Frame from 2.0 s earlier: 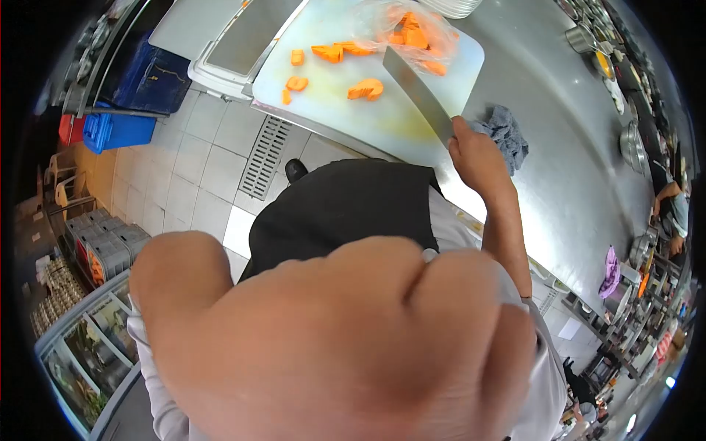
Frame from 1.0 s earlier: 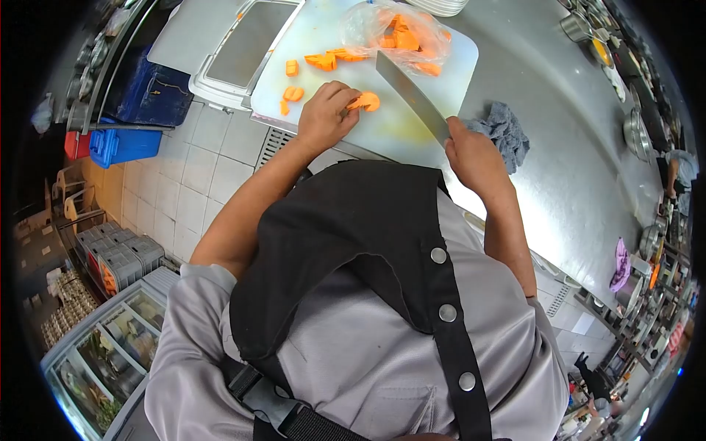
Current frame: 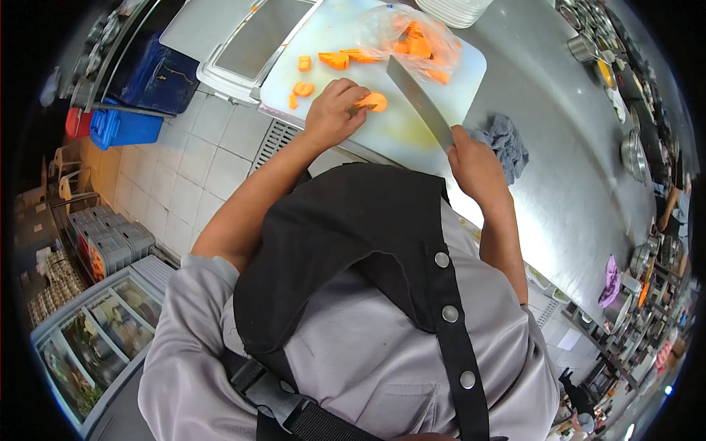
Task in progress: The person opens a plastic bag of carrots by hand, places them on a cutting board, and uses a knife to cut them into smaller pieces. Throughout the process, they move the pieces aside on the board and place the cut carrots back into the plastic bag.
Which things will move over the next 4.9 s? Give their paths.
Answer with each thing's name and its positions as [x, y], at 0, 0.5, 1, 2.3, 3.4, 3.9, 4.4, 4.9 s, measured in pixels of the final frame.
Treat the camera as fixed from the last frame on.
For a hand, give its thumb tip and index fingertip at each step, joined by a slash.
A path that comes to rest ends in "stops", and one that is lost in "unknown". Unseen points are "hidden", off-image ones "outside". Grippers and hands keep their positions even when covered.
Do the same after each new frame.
left hand: [365, 109]/[367, 95] [364, 109]/[368, 95] [358, 100]/[362, 89] [350, 91]/[355, 79] stops

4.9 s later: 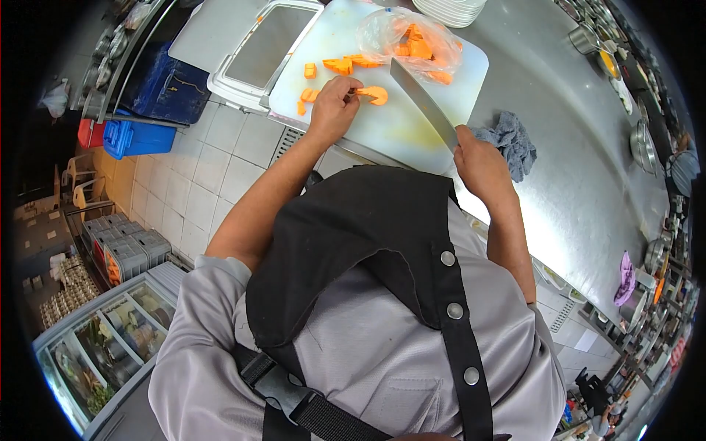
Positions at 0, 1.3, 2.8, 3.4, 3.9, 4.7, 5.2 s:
curved carved carrot piece: [373, 95] [379, 104] [358, 80] [356, 81] [354, 84] [367, 88] [370, 92]
left hand: [355, 96]/[358, 87] [365, 109]/[363, 94] [360, 98]/[353, 75] [362, 100]/[352, 80] [364, 101]/[350, 86] [363, 102]/[364, 92] [363, 100]/[367, 98]

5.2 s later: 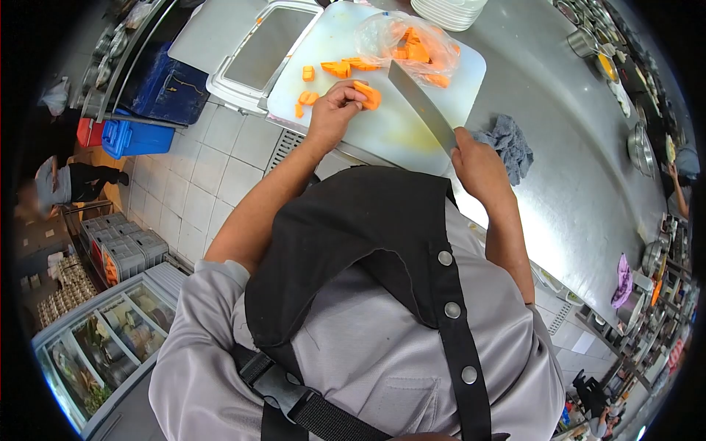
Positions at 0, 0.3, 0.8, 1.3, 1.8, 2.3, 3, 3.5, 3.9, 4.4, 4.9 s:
curved carved carrot piece: [367, 95] [364, 93] [280, 103] hidden hidden hidden hidden hidden hidden hidden hidden
rounded carrot offcut: [308, 98] [308, 98] [308, 98] [300, 90] [292, 83] [284, 75] hidden hidden hidden hidden hidden
carrot wedge: [336, 68] [336, 68] [336, 68] [336, 68] [336, 68] [336, 68] [363, 62] hidden hidden hidden hidden
long carrot strip: [362, 64] [362, 64] [362, 64] [362, 64] [362, 64] [362, 64] [378, 65] [361, 66] [332, 62] [334, 71] [338, 60]
left hand: [360, 103]/[364, 101] [368, 108]/[359, 100] [298, 112]/[292, 94] [312, 110]/[315, 102] [299, 115]/[298, 112] [294, 75]/[290, 62] [358, 76]/[361, 54] [346, 75]/[346, 60] [319, 70]/[315, 62] [412, 32]/[406, 28] [331, 66]/[327, 47]

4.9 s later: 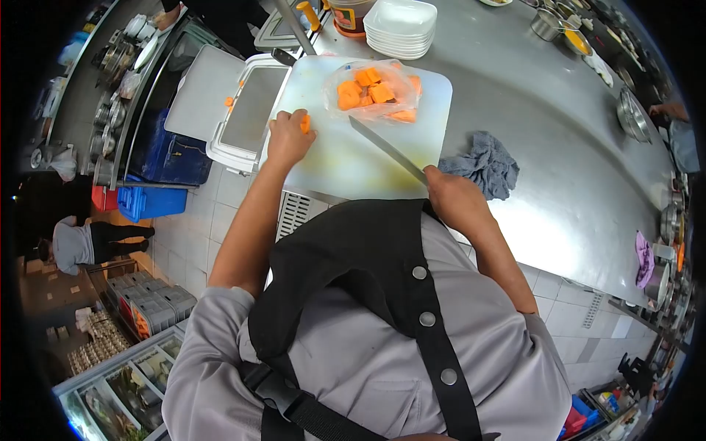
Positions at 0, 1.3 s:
steel cleaver: [389, 150] [471, 150]
left hand: [306, 125]/[299, 108] [380, 108]/[374, 72]
right hand: [437, 189]/[436, 181] [474, 194]/[472, 188]

